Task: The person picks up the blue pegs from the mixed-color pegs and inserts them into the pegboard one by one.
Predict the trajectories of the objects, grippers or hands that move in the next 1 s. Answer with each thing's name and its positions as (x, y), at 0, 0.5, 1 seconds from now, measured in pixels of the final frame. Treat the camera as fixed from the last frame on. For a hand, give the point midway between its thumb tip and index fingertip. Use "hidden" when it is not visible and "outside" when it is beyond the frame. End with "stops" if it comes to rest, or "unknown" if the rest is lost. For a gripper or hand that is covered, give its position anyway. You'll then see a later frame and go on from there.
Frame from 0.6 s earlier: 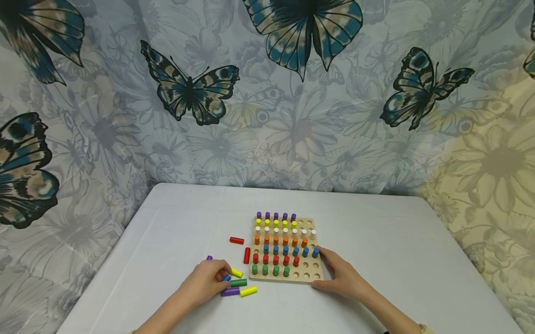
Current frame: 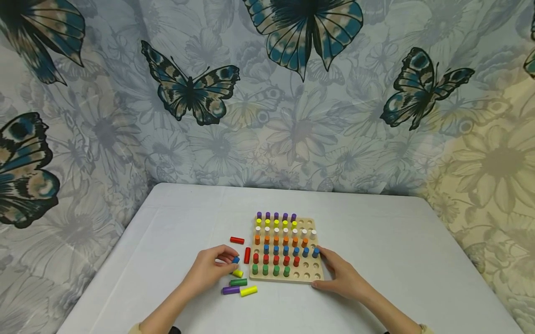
blue wooden peg: (236, 261) (240, 248) (248, 242)
left hand: (245, 263) (249, 247) (257, 242)

